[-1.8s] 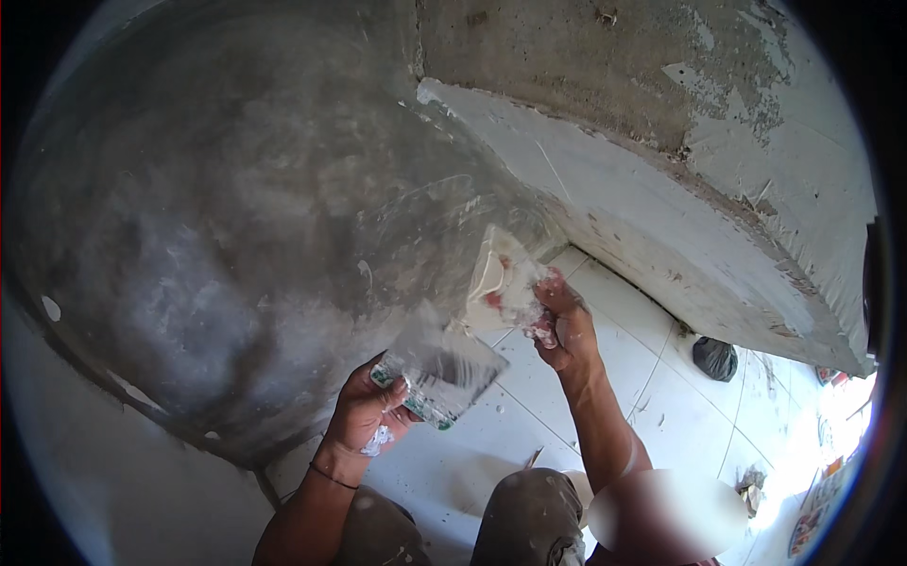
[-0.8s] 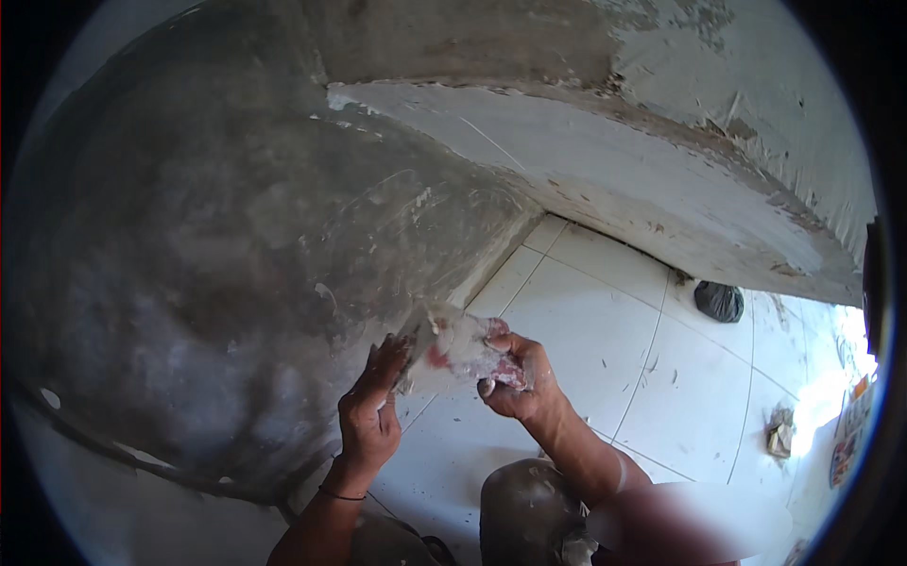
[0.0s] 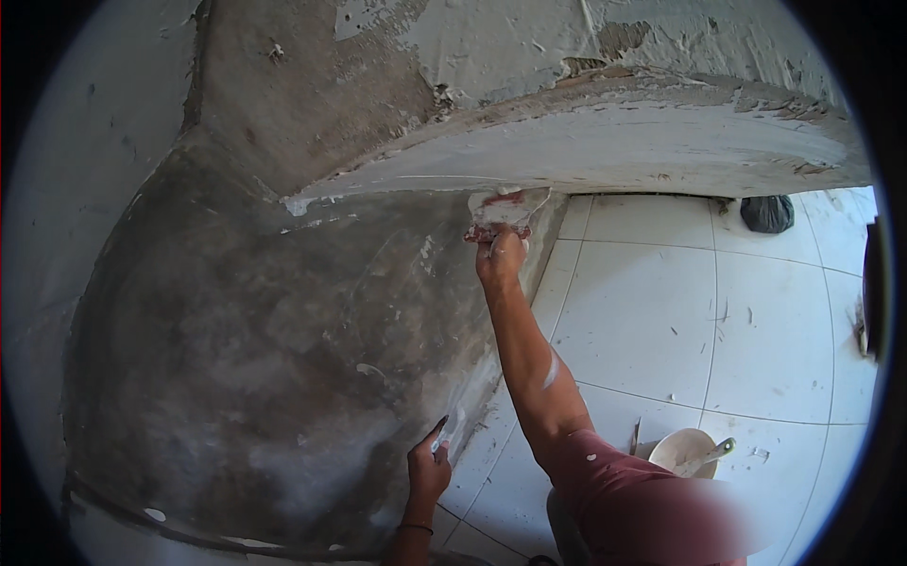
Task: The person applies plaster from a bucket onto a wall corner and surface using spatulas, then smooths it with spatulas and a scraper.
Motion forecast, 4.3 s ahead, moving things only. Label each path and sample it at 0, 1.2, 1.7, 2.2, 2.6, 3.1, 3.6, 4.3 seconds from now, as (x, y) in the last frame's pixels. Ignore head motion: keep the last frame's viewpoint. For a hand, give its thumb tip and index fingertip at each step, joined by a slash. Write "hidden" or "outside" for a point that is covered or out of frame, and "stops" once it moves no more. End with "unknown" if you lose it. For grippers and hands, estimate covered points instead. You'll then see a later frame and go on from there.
wide red plastic scraper: (503, 214) (456, 318) (489, 443) (439, 353) (747, 308) (780, 258) (727, 192) hidden
metal scraper with green-marked grip: (449, 429) (382, 429) (386, 445) (446, 440) (512, 394) (497, 419) (497, 424) (536, 413)
left hand: (445, 443)/(445, 419) (381, 449)/(383, 443) (374, 479)/(379, 452) (425, 465)/(429, 437) (502, 410)/(507, 389) (486, 428)/(490, 422) (486, 432)/(491, 427) (525, 415)/(529, 408)
right hand: (496, 222)/(503, 209) (472, 371)/(475, 304) (506, 456)/(480, 447) (492, 338)/(459, 316) (718, 372)/(726, 359) (778, 273)/(783, 249) (676, 170)/(734, 152) unknown

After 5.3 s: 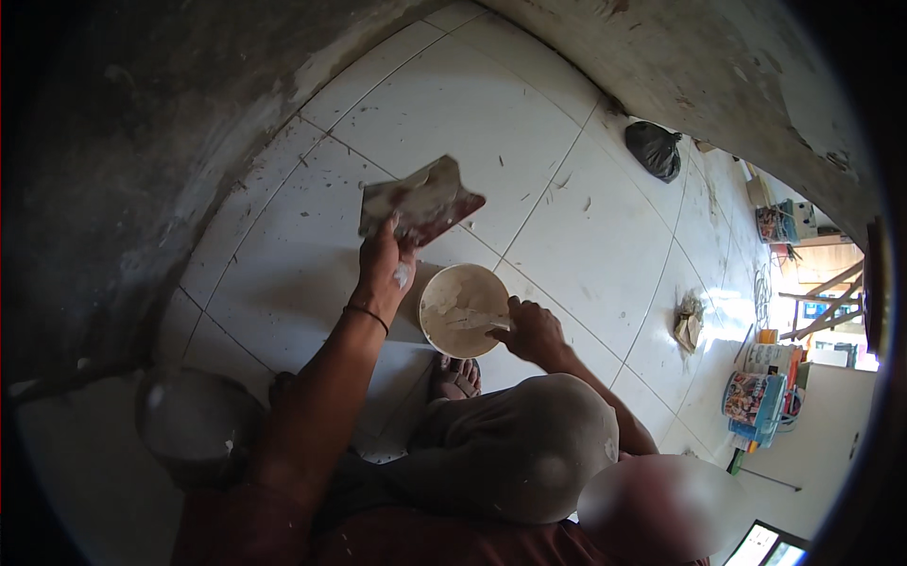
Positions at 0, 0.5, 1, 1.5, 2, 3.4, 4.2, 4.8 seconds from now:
wide red plastic scraper: (442, 207) (445, 247) (446, 245) (469, 245) (435, 221) (442, 274) (484, 166) (456, 70)
metal scraper with green-marked grip: (385, 207) (395, 256) (394, 246) (418, 239) (408, 176) (479, 196) (420, 113) (314, 85)
small putty knife: (482, 324) (486, 295) (471, 312) (501, 316) (521, 310) (540, 274) (513, 322) hidden
left hand: (393, 210)/(402, 206) (405, 257)/(413, 255) (403, 251)/(413, 252) (430, 249)/(437, 250) (405, 196)/(408, 201) (443, 203)/(461, 193) (419, 134)/(432, 120) (321, 99)/(317, 90)
right hand: (493, 333)/(515, 317) (504, 294)/(509, 284) (484, 324)/(486, 306) (528, 323)/(528, 315) (549, 323)/(547, 312) (582, 265)/(561, 278) (521, 319)/(534, 305) (512, 79)/(463, 69)

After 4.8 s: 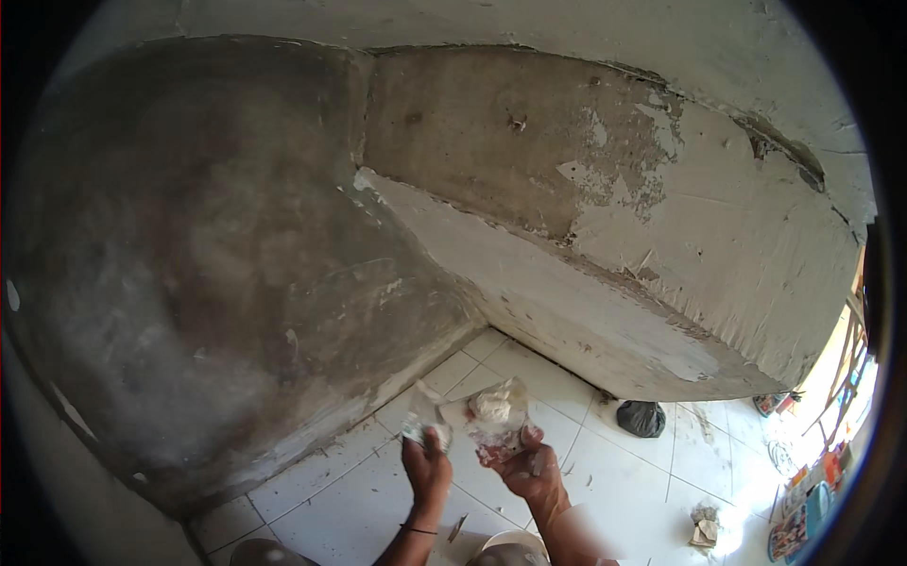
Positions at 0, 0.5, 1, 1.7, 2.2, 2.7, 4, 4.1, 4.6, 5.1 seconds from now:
wide red plastic scraper: (500, 419) (455, 386) (444, 431) (433, 410) (391, 406) (417, 429) (626, 140) (593, 110) (434, 137) (381, 276)
metal scraper with green-marked grip: (427, 417) (360, 423) (382, 408) (322, 391) (312, 395) (370, 398) (439, 476) (438, 471) (441, 451) (384, 403)
left hand: (433, 428)/(425, 419) (340, 436)/(347, 427) (360, 434)/(372, 413) (351, 421)/(316, 384) (340, 430)/(314, 395) (374, 428)/(361, 380) (435, 475)/(447, 476) (434, 474)/(446, 474) (437, 466)/(446, 460) (372, 403)/(388, 402)
right hand: (527, 423)/(503, 417) (476, 412)/(461, 384) (438, 454)/(421, 428) (478, 407)/(455, 385) (436, 393)/(424, 383) (457, 423)/(438, 412) (583, 178)/(623, 158) (546, 149)/(581, 129) (375, 134)/(388, 114) (398, 274)/(403, 258)

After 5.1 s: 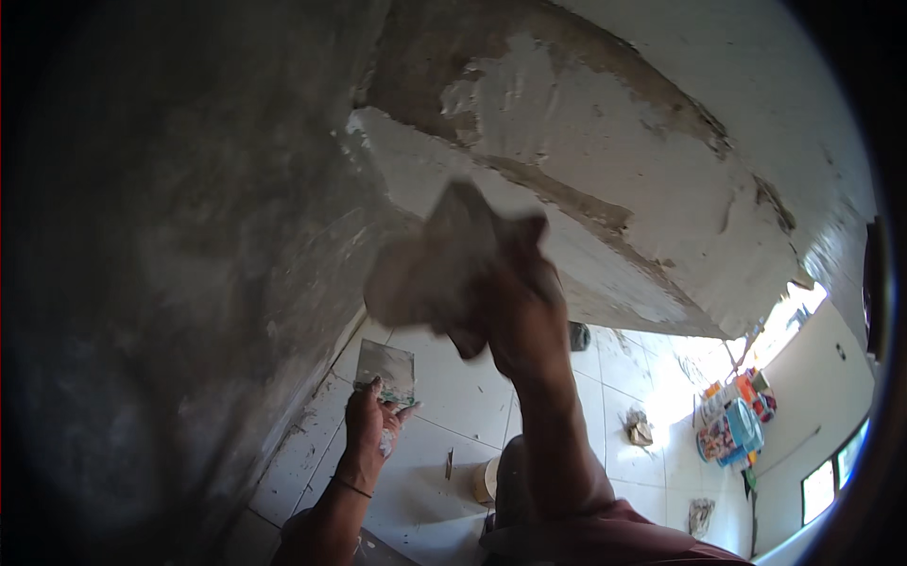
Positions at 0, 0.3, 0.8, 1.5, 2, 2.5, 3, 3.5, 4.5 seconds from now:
wide red plastic scraper: (453, 266) (480, 337) (465, 357) (458, 375) (466, 367) (467, 47) (464, 63) (396, 115) (642, 158)
metal scraper with green-marked grip: (385, 374) (332, 371) (405, 384) (425, 365) (379, 370) (402, 379) (415, 381) (410, 378) (423, 381)
left hand: (378, 379)/(386, 370) (318, 383)/(321, 375) (401, 392)/(411, 374) (404, 397)/(426, 356) (376, 395)/(377, 364) (411, 403)/(407, 397) (418, 406)/(420, 400) (414, 402)/(417, 397) (425, 401)/(422, 397)
right hand: (486, 267)/(477, 242) (516, 357)/(504, 334) (505, 362)/(481, 347) (494, 370)/(465, 360) (514, 373)/(477, 353) (460, 109)/(499, 73) (391, 103)/(414, 68) (390, 192)/(378, 133) (675, 191)/(656, 150)

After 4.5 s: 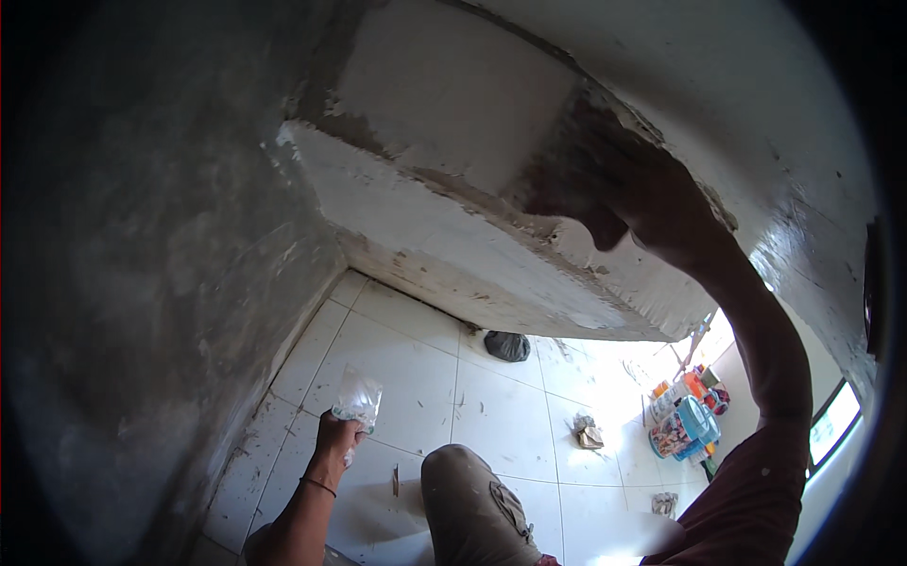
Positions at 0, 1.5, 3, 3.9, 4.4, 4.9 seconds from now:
wide red plastic scraper: (567, 167) (437, 344) (425, 349) (336, 78) (327, 158) (333, 58)
metal scraper with green-marked grip: (357, 399) (376, 397) (360, 391) (369, 387) stops
left hand: (361, 419)/(358, 415) (366, 410)/(366, 392) (348, 410)/(358, 388) (356, 406)/(366, 383) stops
right hand: (601, 198)/(581, 158) (451, 376)/(445, 356) (468, 379)/(442, 349) (375, 96)/(339, 61) (363, 189)/(335, 143) (387, 76)/(340, 60)

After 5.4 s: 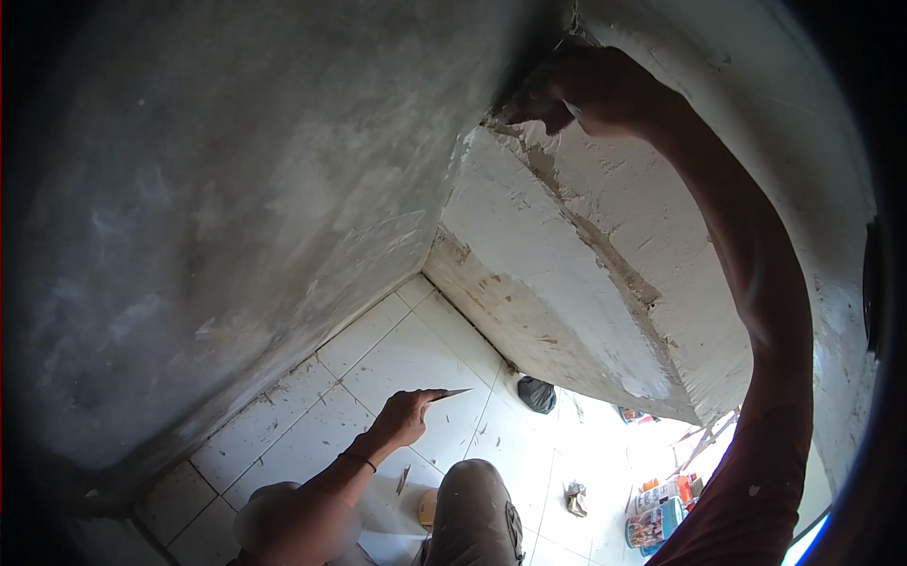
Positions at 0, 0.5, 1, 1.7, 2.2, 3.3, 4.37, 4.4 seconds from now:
wide red plastic scraper: (536, 93) (613, 237) (518, 133) (633, 262) (547, 94) (609, 239) (676, 263) (683, 273)
metal scraper with green-marked grip: (446, 393) (442, 401) (450, 398) (445, 401) (449, 400) (435, 409) (419, 414) (421, 414)
left hand: (428, 406)/(446, 390) (422, 411)/(435, 399) (431, 411)/(445, 398) (424, 410)/(438, 398) (431, 411)/(445, 397) (427, 418)/(440, 407) (412, 423)/(425, 413) (409, 423)/(423, 413)
right hand: (576, 108)/(538, 99) (624, 280)/(615, 220) (537, 160)/(515, 120) (645, 295)/(638, 253) (574, 124)/(538, 82) (611, 286)/(606, 231) (675, 300)/(669, 258) (681, 311)/(676, 270)

